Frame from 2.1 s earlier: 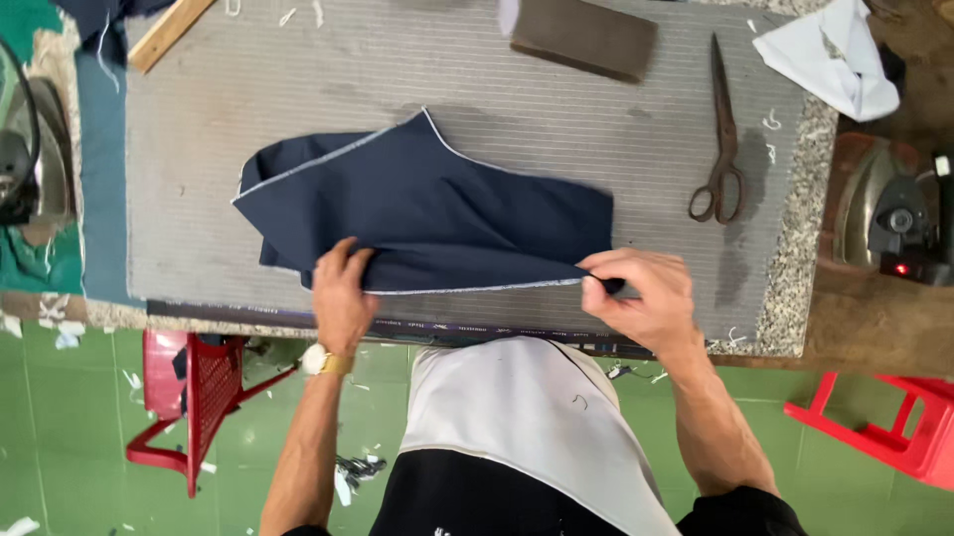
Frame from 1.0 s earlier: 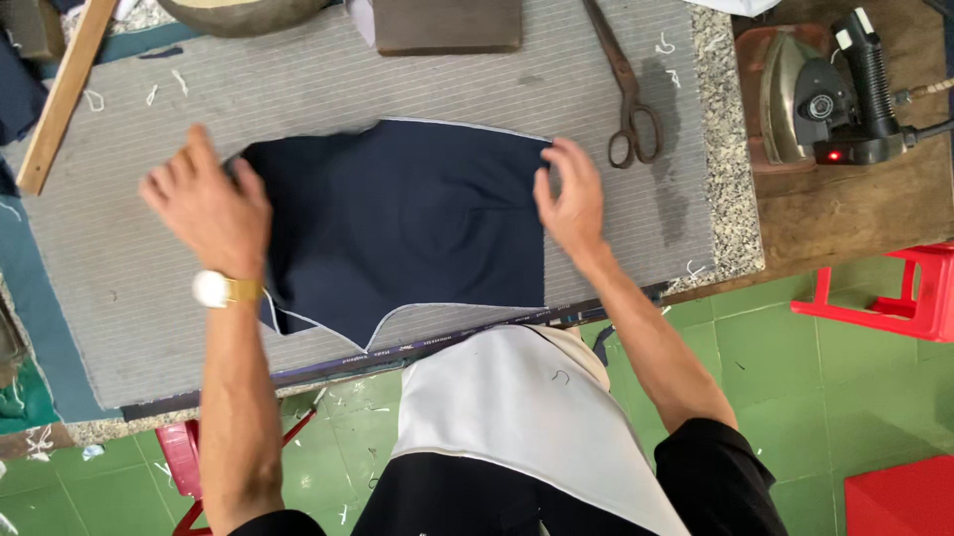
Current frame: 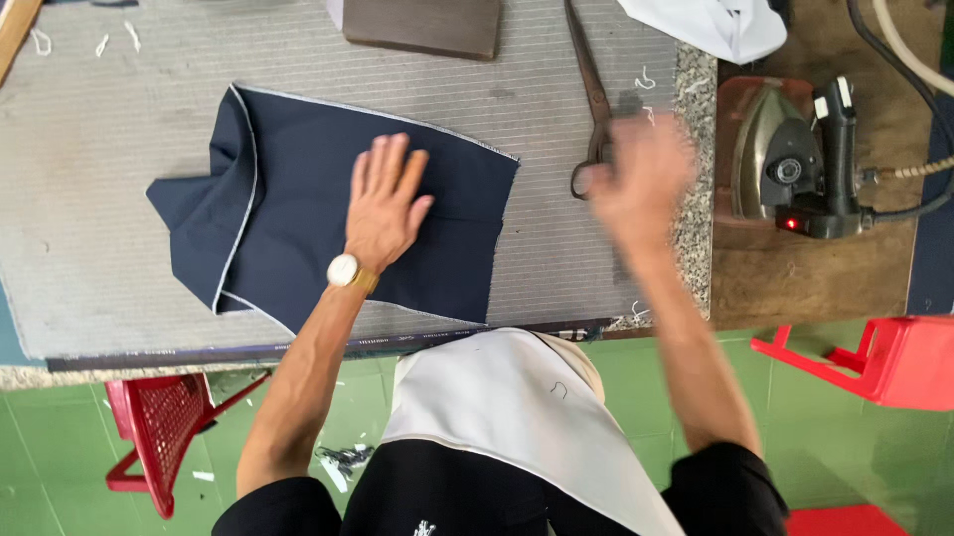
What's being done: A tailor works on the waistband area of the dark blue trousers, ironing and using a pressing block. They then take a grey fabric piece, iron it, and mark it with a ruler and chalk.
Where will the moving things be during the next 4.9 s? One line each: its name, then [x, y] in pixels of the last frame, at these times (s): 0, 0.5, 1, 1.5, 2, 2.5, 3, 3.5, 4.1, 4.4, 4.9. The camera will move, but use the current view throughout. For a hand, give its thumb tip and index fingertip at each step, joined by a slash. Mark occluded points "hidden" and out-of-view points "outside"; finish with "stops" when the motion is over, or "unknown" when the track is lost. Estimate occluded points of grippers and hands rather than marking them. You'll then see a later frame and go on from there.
steam iron with black handle: [793, 164] [793, 161] [728, 245] [403, 178] [392, 148] [433, 180] [438, 208] [460, 246] [530, 312] [567, 328] [761, 279]
brown rectangular pressing block: [422, 24] [422, 24] [422, 24] [422, 24] [422, 24] [422, 24] [422, 24] [426, 24] [447, 178] [458, 226] [450, 226]
left hand: [432, 197]/[423, 152] [358, 297]/[326, 273] [308, 295]/[274, 269] [333, 218]/[308, 173] [313, 217]/[294, 183] [414, 296]/[410, 288] [364, 238]/[356, 223] [424, 79]/outside [438, 224]/[433, 151] [449, 260]/[462, 201] [449, 263]/[456, 201]
right hand: [585, 161]/[612, 126] [801, 132]/[821, 122] [721, 209]/[742, 197] [344, 173]/[382, 153] [343, 162]/[375, 153] [374, 190]/[402, 178] [380, 248]/[398, 224] [403, 285]/[429, 270] [473, 327]/[494, 327] [512, 342]/[537, 347] [727, 251]/[751, 268]

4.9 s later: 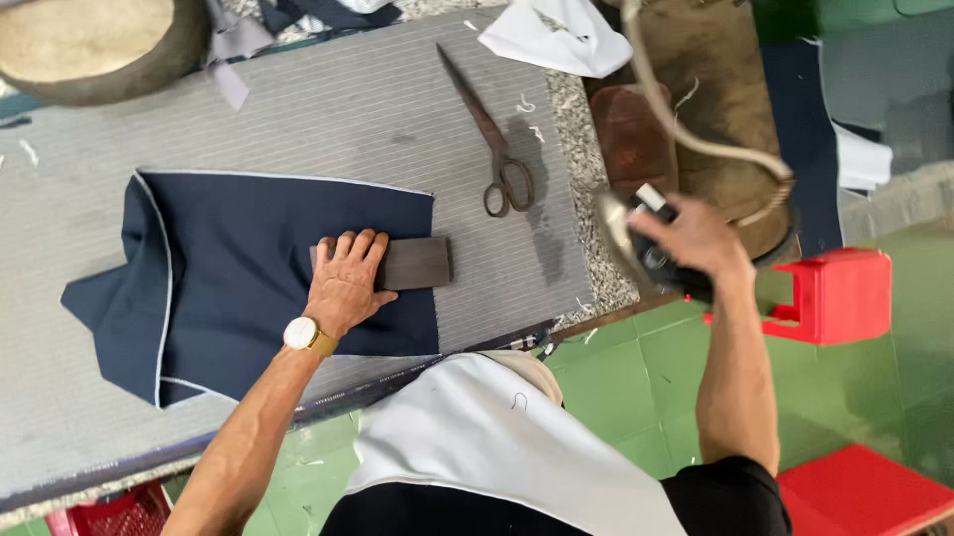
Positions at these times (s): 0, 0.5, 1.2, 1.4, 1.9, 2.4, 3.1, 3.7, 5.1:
steam iron with black handle: [663, 246] [663, 148] stops
right hand: [627, 227]/[654, 238] [655, 91]/[671, 116] [657, 86]/[670, 106] [656, 84]/[673, 109] [658, 84]/[674, 98] [657, 82]/[673, 109] [656, 80]/[675, 113] [659, 77]/[674, 90] unknown

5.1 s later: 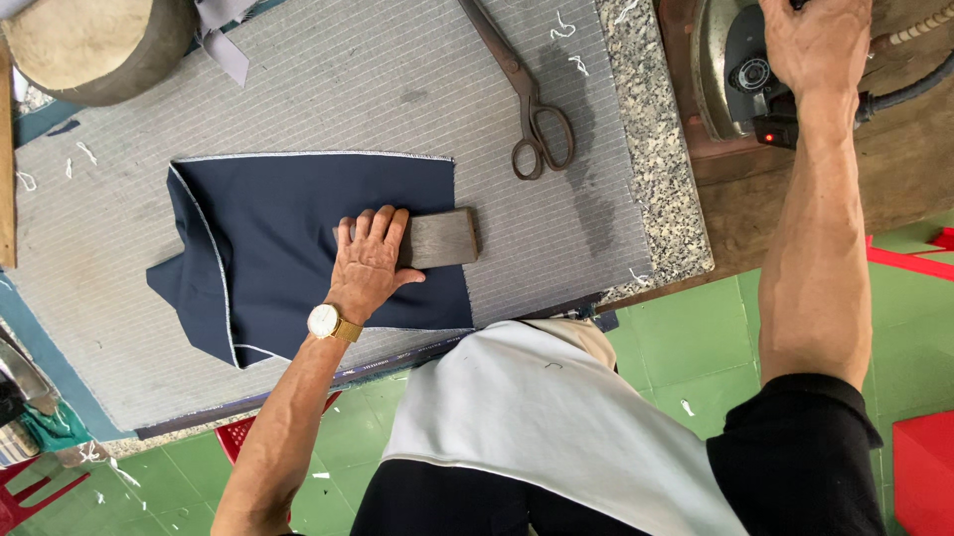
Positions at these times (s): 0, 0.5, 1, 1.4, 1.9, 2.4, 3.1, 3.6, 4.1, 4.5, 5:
navy trouser panel: [298, 250] [298, 250] [263, 256] [254, 307] [235, 162] [2, 330] [262, 275] [255, 264] [226, 189] [305, 250] [291, 249]
steam iron with black handle: [754, 67] [763, 64] [761, 61] [781, 41] stops
brown rectangular pressing block: [407, 240] [383, 116] [359, 54] stops
large tailor's scissors: [528, 92] [528, 92] [528, 92] [528, 92] [528, 92] [528, 92] [528, 92] [528, 92] [528, 92] [528, 92] [518, 70]
left hand: [424, 277]/[403, 212] [391, 154]/[379, 86] [369, 187]/[353, 157] [352, 183]/[353, 178] outside outside [128, 367]/[132, 376] [72, 351]/[69, 368] outside [148, 375]/[129, 373] [165, 370]/[125, 374]

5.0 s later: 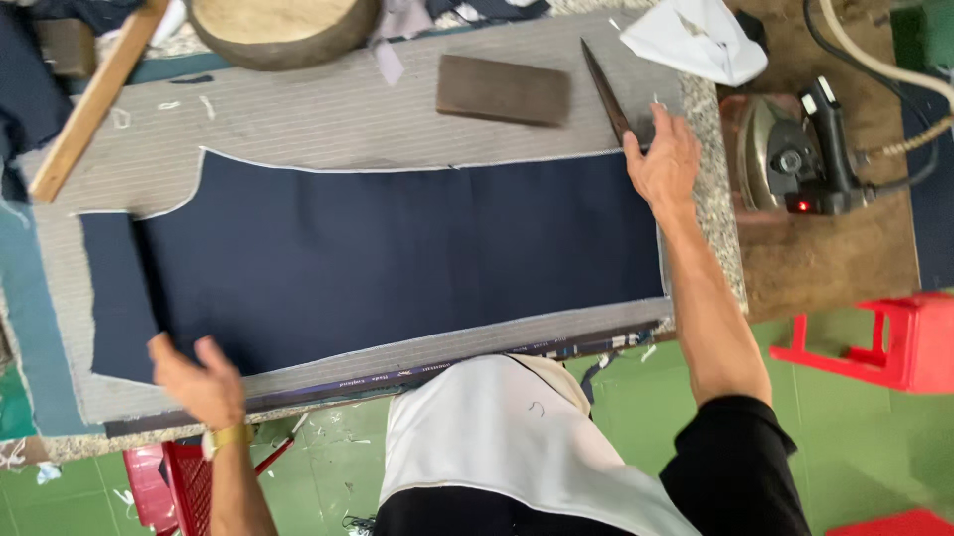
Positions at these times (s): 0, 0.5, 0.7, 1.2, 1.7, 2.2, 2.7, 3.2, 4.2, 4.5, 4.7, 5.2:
steam iron with black handle: [794, 156] [794, 156] [794, 156] [794, 156] [794, 156] [794, 156] [796, 158] [784, 225] [576, 214] [635, 287] [560, 296] [261, 317]
brown rectangular pressing block: [504, 91] [486, 85] [487, 81] [520, 69] stops
large tailor's scissors: [623, 131] [632, 81] stops
left hand: [202, 344]/[159, 339] [385, 276]/[364, 240] [420, 259]/[406, 220] [395, 263]/[375, 225] [251, 286]/[211, 267] [306, 292]/[269, 269] [385, 287]/[354, 259] [384, 285]/[354, 257] [262, 318]/[237, 295] [263, 318]/[237, 296] [263, 318]/[235, 296] [219, 369]/[204, 364]
right hand: [627, 136]/[651, 108] [522, 100]/[536, 54] [481, 129]/[502, 73] [590, 205]/[609, 179] [597, 227]/[628, 196] [747, 176]/[796, 144] [800, 123]/[822, 106] [764, 186]/[786, 185] [561, 167]/[580, 176] [640, 236]/[655, 257] [544, 260]/[567, 258] [196, 345]/[226, 319]

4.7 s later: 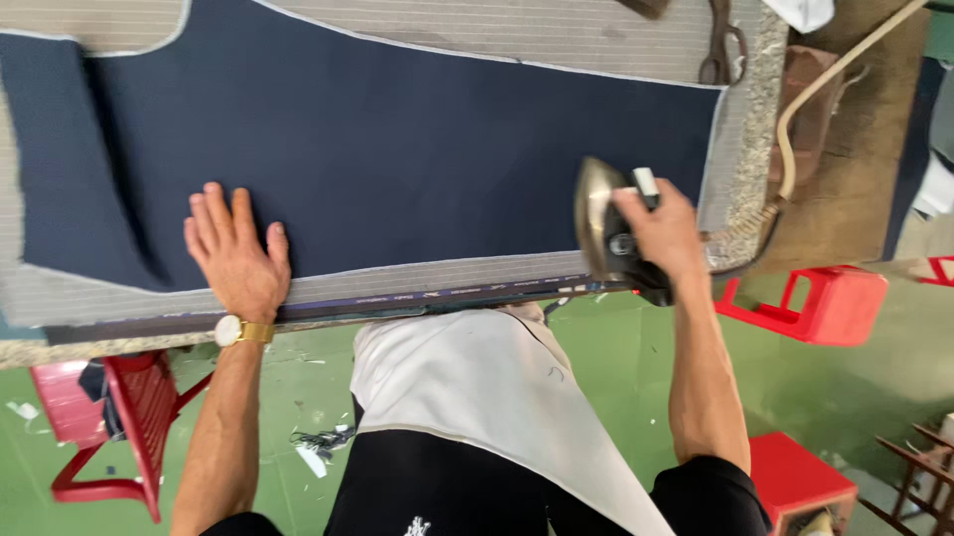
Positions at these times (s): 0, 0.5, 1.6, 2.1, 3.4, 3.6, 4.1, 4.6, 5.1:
navy trouser panel: [358, 149] [358, 149] [358, 149] [358, 149] [358, 149] [358, 149] [358, 149] [424, 159] [491, 26]
steam iron with black handle: [623, 235] [303, 217] [499, 142] [255, 218] [853, 143] [824, 121] [851, 114] stops
left hand: [278, 222]/[243, 191] [214, 278]/[193, 270] [207, 280]/[186, 271] [116, 311]/[110, 294] [496, 201]/[494, 192] [440, 229]/[434, 218] [200, 107]/[159, 55] [146, 59]/[134, 52] outside
right hand: [616, 195]/[634, 197] [215, 245]/[246, 217] [459, 99]/[487, 99] [174, 262]/[203, 240] [866, 83]/[868, 123] [844, 59]/[846, 102] [686, 106]/[681, 79] [721, 109]/[712, 91] [846, 149]/[837, 116]

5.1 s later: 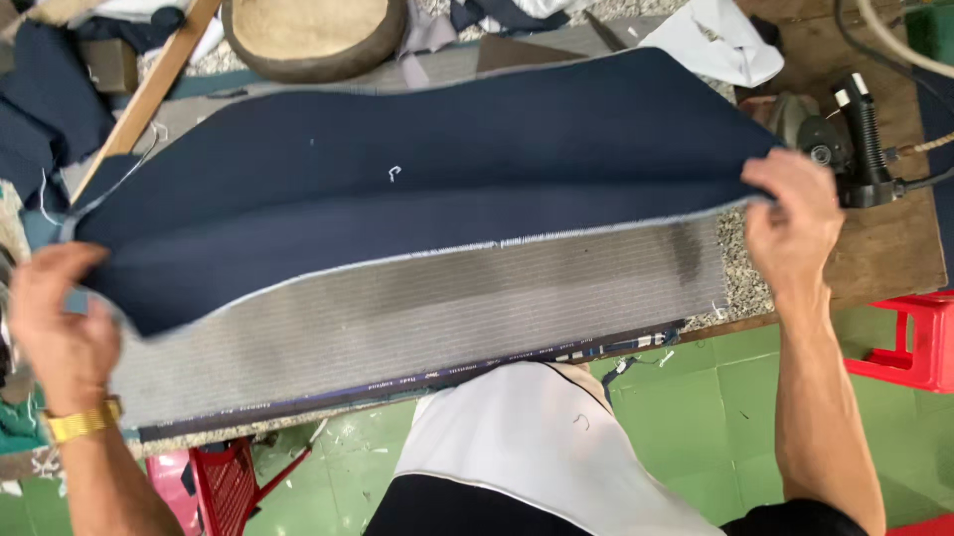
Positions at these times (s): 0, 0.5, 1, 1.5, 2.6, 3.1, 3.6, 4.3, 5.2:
navy trouser panel: [417, 171] [412, 283] [417, 252] [415, 241] outside outside outside hidden hidden
left hand: [94, 304]/[103, 253] [242, 365]/[254, 353] [237, 234]/[208, 269] [334, 299]/[348, 303] outside outside [830, 260]/[833, 252] [458, 397]/[461, 385] [233, 502]/[228, 499]
right hand: [769, 201]/[744, 175] [698, 316]/[685, 300] [677, 227]/[682, 221] [647, 257]/[634, 286] outside outside [925, 354]/[925, 344] [586, 284]/[579, 279] [165, 514]/[161, 510]

